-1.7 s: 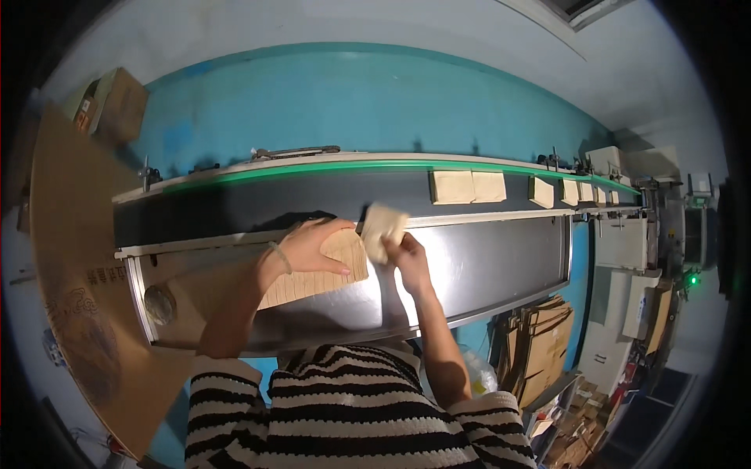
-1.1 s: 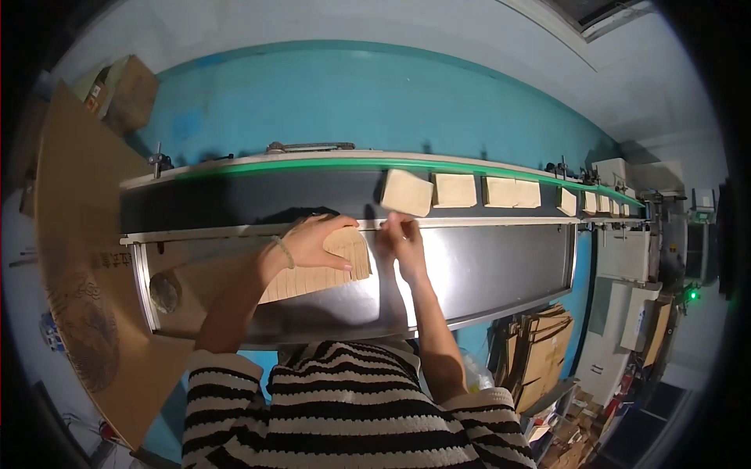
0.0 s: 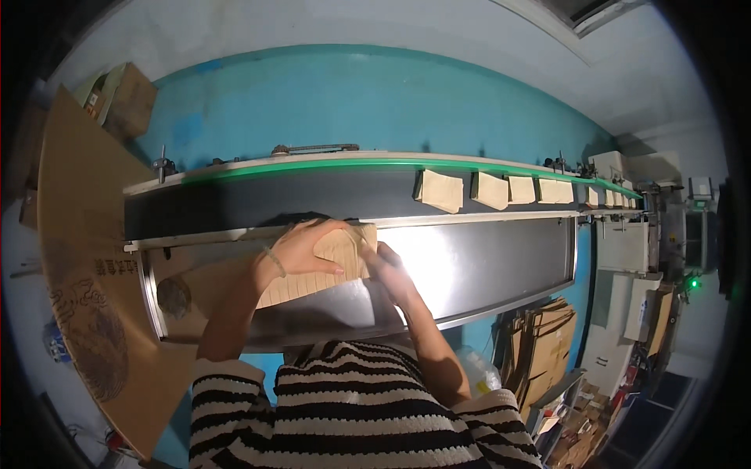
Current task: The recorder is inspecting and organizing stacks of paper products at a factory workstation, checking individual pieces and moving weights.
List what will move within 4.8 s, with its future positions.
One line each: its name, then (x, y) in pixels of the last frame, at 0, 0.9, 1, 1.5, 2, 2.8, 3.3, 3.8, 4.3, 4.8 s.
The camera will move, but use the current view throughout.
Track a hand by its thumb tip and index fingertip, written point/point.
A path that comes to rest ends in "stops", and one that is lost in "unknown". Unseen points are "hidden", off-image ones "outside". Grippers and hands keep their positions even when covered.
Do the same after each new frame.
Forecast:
long stack of tan folded paper: (317, 269) (240, 270) (236, 272) (201, 272) (180, 273) (178, 266) (163, 265) (156, 264) (151, 264) (148, 263)
small tan paper bundle: (367, 246) (409, 188) (409, 188) (409, 188) (409, 188) (409, 188) (409, 188) (409, 188) hidden hidden
small tan paper bundle: hidden (287, 248) (278, 249) (310, 193) stops
small tan paper bundle: hidden hidden hidden (254, 255) (244, 254) (295, 197) stops
small tan paper bundle: hidden hidden hidden hidden hidden (207, 250) (203, 249) (228, 202) stops
small tan paper bundle: hidden hidden hidden hidden hidden hidden hidden (181, 248) (197, 206) (197, 206)
small tan paper bundle: hidden hidden hidden hidden hidden hidden hidden hidden (135, 248) (135, 219)
left hand: (340, 273)/(346, 227) (266, 274)/(270, 231) (258, 276)/(262, 233) (220, 277)/(227, 236) (198, 274)/(205, 238) (192, 269)/(197, 237) (177, 267)/(181, 235) (168, 265)/(171, 237) (163, 264)/(165, 237) (160, 261)/(162, 236)
right hand: (364, 246)/(361, 250) (283, 241)/(293, 239) (275, 249)/(280, 247) (238, 251)/(245, 251) (227, 263)/(232, 261) (202, 248)/(218, 244) (199, 248)/(205, 247) (184, 245)/(191, 245) (176, 246)/(182, 249) (165, 249)/(177, 250)

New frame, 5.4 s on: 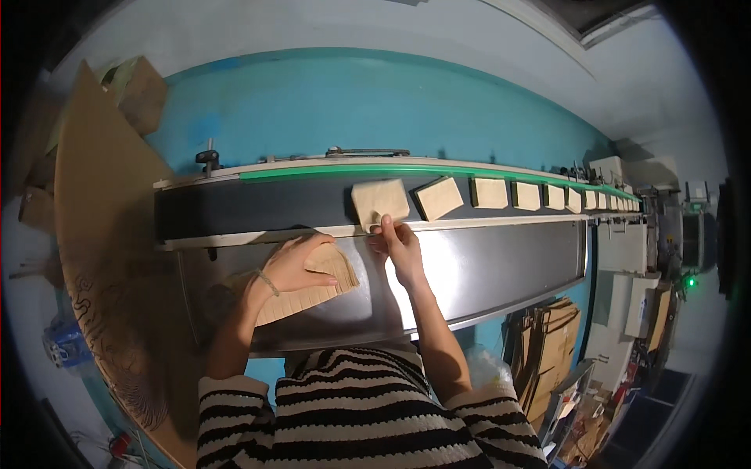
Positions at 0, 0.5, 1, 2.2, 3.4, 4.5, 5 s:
long stack of tan folded paper: (305, 286) (296, 281) (267, 278) (247, 270) (234, 263) (220, 258) (219, 253)
small tan paper bundle: (439, 198) (459, 195) (479, 194) (479, 194) (479, 194) (479, 194) hidden
small tan paper bundle: (380, 203) (429, 192) stops
small tan paper bundle: hidden hidden (328, 255) (398, 194) stops
small tan paper bundle: hidden hidden hidden (298, 241) (341, 197) stops
small tan paper bundle: hidden hidden hidden hidden (263, 211) (314, 197) (314, 197)
small tan paper bundle: hidden hidden hidden hidden hidden (234, 244) (295, 200)
left hand: (334, 285)/(333, 243) (322, 276)/(319, 238) (294, 280)/(298, 240) (267, 271)/(270, 238) (249, 265)/(249, 239) (229, 259)/(228, 233) (221, 266)/(214, 259)
right hand: (387, 222)/(379, 227) (470, 211)/(468, 215) (320, 256)/(321, 254) (294, 245)/(298, 246) (268, 225)/(270, 231) (235, 245)/(241, 247) (226, 244)/(234, 241)

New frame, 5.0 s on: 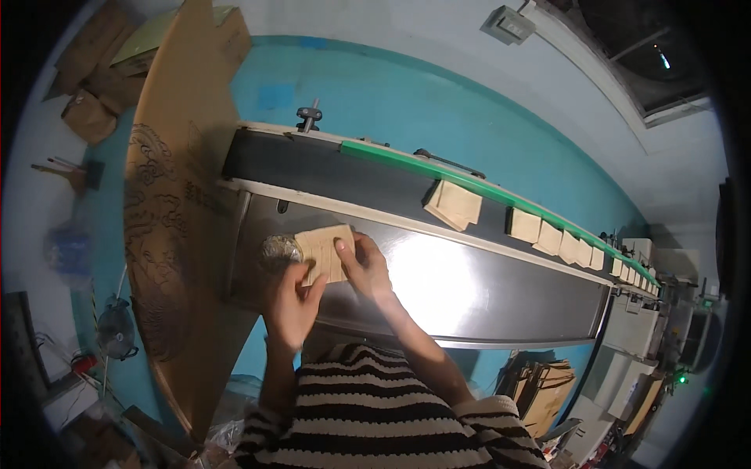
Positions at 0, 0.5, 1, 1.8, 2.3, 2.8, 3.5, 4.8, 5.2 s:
long stack of tan folded paper: (323, 254) (321, 260) (379, 244) (335, 229) (329, 222) (325, 219) (285, 154) hidden hidden
small tan paper bundle: (345, 249) (380, 220) (426, 198) (426, 198) (426, 198) (426, 198) hidden hidden hidden
small tan paper bundle: hidden hidden hidden (361, 223) (369, 184) (369, 184) hidden hidden hidden
small tan paper bundle: hidden hidden hidden hidden (347, 221) (376, 187) (376, 187) hidden hidden
small tan paper bundle: hidden hidden hidden hidden hidden (337, 217) (338, 164) hidden hidden
left hand: (328, 282)/(312, 265) (343, 278)/(303, 258) (387, 263)/(364, 239) (352, 246)/(323, 219) (334, 234)/(319, 213) (328, 232)/(317, 212) (287, 171)/(292, 162) (571, 371)/(546, 381) (615, 350)/(609, 355)
right hand: (341, 243)/(346, 239) (373, 230)/(377, 226) (446, 239)/(445, 242) (357, 230)/(352, 234) (337, 220)/(345, 222) (326, 217)/(336, 221) (332, 173)/(323, 177) (488, 363)/(484, 357) (521, 375)/(520, 369)

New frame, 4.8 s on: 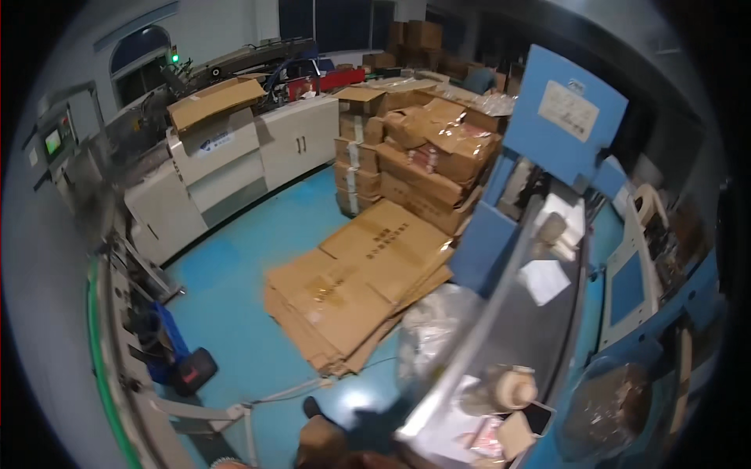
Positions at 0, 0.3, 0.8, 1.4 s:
left hand: outside (80, 356)/(98, 353) (149, 133)/(160, 130) (207, 67)/(215, 63)
right hand: (354, 454)/(349, 450) (298, 330)/(294, 335) (203, 162)/(199, 166) (235, 85)/(227, 88)

